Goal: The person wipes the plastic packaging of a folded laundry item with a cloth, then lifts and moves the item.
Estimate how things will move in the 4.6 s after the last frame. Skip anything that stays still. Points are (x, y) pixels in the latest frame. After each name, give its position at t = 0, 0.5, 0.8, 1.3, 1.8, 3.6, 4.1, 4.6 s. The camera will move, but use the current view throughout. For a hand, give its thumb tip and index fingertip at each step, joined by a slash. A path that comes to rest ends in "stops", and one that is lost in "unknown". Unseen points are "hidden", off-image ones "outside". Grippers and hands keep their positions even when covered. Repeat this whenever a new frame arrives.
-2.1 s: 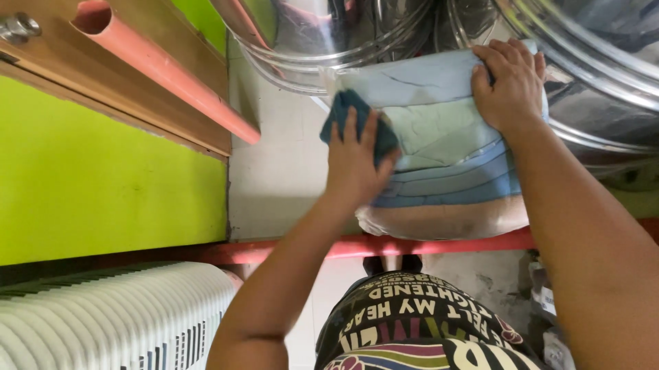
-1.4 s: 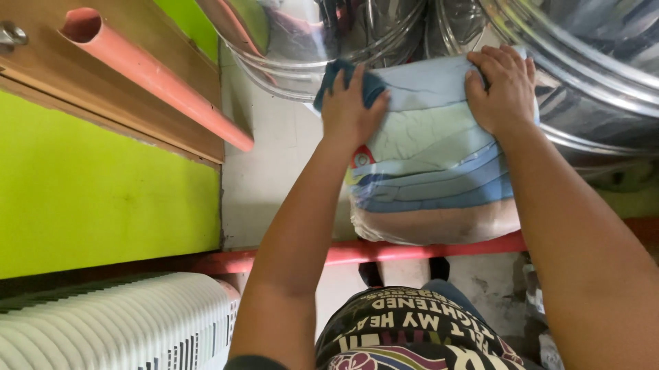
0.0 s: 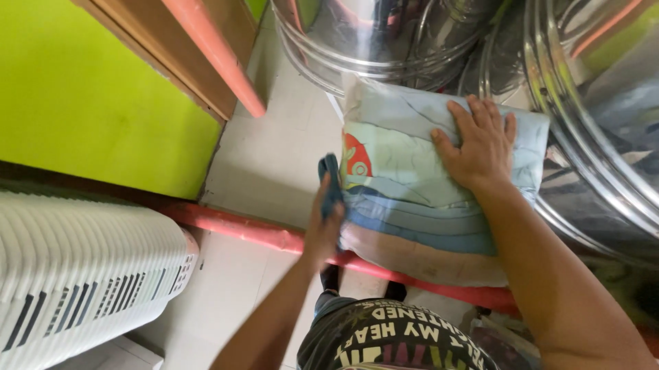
dark teal cloth: (331, 190) (379, 94) (369, 110) (440, 149) (466, 151) (496, 188) hidden hidden
left hand: (344, 205)/(332, 175) (408, 131)/(406, 90) (394, 143)/(395, 105) (406, 118)/(397, 87) (423, 136)/(415, 105) (447, 179)/(440, 143) (453, 204)/(449, 178) (451, 196)/(448, 170)
right hand: (436, 135)/(451, 104) (442, 131)/(458, 103) (448, 135)/(458, 108) (393, 165)/(404, 119) (428, 156)/(443, 119) (478, 191)/(505, 146) unknown

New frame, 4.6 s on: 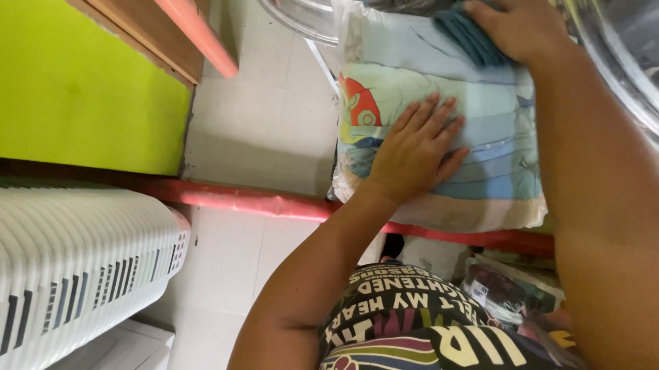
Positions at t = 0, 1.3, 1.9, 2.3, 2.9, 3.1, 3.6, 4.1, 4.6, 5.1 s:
dark teal cloth: hidden (471, 170) (476, 66) (481, 170) (489, 128) (491, 194) (497, 42) (503, 190) (522, 55) (522, 174)
left hand: (467, 149)/(462, 120) (466, 171)/(449, 98) (463, 76)/(446, 46) (454, 60)/(441, 50) (451, 63)/(439, 48) (448, 71)/(440, 54) (436, 70)/(436, 55) stops

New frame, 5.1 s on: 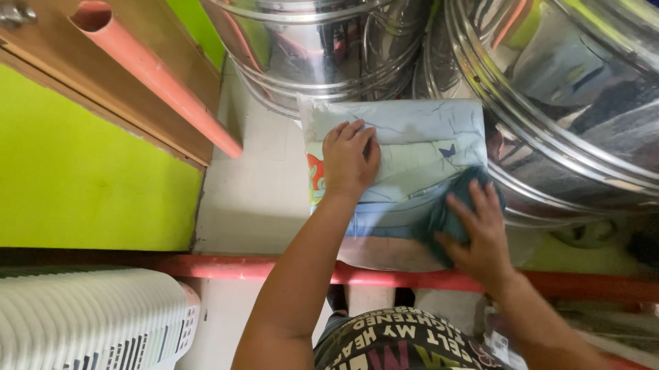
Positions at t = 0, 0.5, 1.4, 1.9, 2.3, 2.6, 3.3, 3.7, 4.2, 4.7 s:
dark teal cloth: (458, 214) (452, 140) (443, 116) (432, 225) (411, 122) (418, 200) (395, 121) (427, 234) (414, 118) (433, 230)
left hand: (375, 141)/(373, 130) (373, 140)/(373, 131) (372, 143)/(373, 136) (375, 141)/(375, 135) (371, 132)/(371, 133) (374, 132)/(372, 134) (352, 133)/(368, 128) (358, 133)/(374, 134) (360, 134)/(375, 136) (365, 132)/(374, 137)
right hand: (436, 239)/(448, 200) (429, 162)/(441, 125) (416, 123)/(432, 98) (419, 263)/(413, 215) (381, 141)/(390, 111) (399, 229)/(400, 186) (374, 138)/(375, 112) (415, 272)/(404, 227) (392, 127)/(401, 101) (415, 263)/(416, 218)

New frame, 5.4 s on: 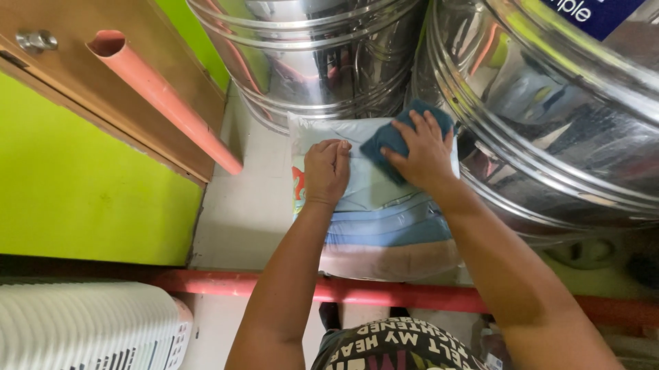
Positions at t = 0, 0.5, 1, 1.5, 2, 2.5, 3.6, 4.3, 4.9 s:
dark teal cloth: (407, 136) (432, 243) (425, 129) (424, 221) (414, 126) (390, 192) (390, 152) (389, 224) (401, 158)
right hand: (384, 155)/(393, 126) (420, 278)/(421, 242) (418, 127)/(429, 105) (406, 246)/(408, 205) (391, 130)/(406, 112) (375, 217)/(374, 179) (370, 176)/(371, 146) (375, 252)/(374, 209) (382, 177)/(392, 145)

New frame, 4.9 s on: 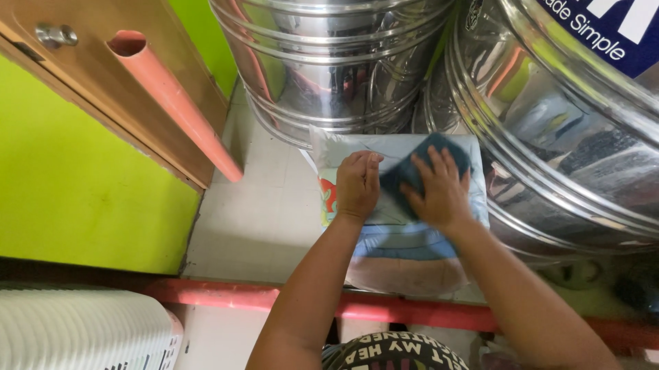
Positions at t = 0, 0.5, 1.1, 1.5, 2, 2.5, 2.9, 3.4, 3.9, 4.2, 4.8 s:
dark teal cloth: (423, 173) (418, 188) (426, 181) (430, 217) (453, 148) (453, 250) (456, 158) (444, 233) (367, 135) (321, 173) (461, 219)
left hand: (373, 155)/(382, 158) (374, 158)/(383, 161) (375, 158)/(384, 162) (377, 158)/(384, 163) (374, 159)/(382, 165) (378, 159)/(386, 166) (379, 159)/(384, 168) (383, 167)/(382, 174) (427, 280)/(423, 239) (418, 311)/(428, 284) (298, 208)/(295, 204)
right hand: (403, 191)/(414, 159) (397, 210)/(401, 174) (405, 199)/(416, 166) (412, 240)/(418, 196) (430, 146)/(453, 131) (433, 270)/(447, 230) (437, 168)/(459, 141) (426, 257)/(433, 213) (356, 130)/(373, 125) (300, 207)/(306, 187) (464, 240)/(466, 212)

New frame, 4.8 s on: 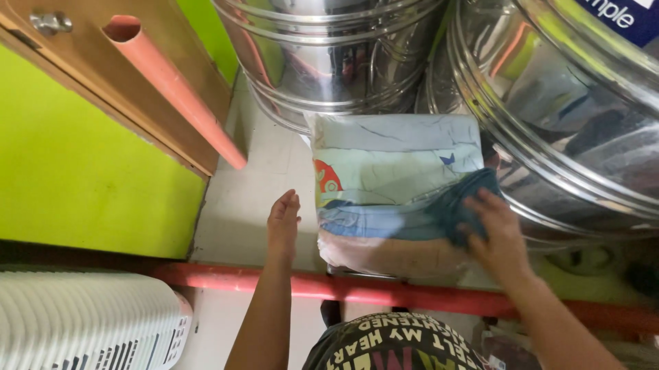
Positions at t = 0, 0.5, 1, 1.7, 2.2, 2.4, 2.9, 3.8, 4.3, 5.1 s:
dark teal cloth: (463, 208) (495, 175) (531, 148) (579, 142) (405, 153) (498, 146) (590, 232) (399, 220) (431, 231) (409, 220)
plastic-wrapped pack of folded laundry: (399, 195) (407, 207) (441, 213) (456, 215) (468, 209) (460, 218) (475, 216) (460, 180) (460, 181) (459, 193)
left hand: (297, 198)/(294, 194) (316, 195)/(326, 194) (326, 183)/(343, 207) (417, 253)/(383, 179) (439, 265)/(406, 199) (436, 265)/(420, 200) (522, 218)/(506, 160) (482, 148)/(465, 108) (492, 151)/(471, 113) (500, 135)/(461, 130)
right hand: (466, 229)/(469, 200) (496, 177)/(504, 179) (506, 159)/(512, 157) (573, 147)/(576, 130) (390, 178)/(390, 132) (500, 156)/(503, 127) (573, 236)/(592, 230) (400, 250)/(380, 227) (409, 258)/(422, 232) (373, 251)/(393, 218)

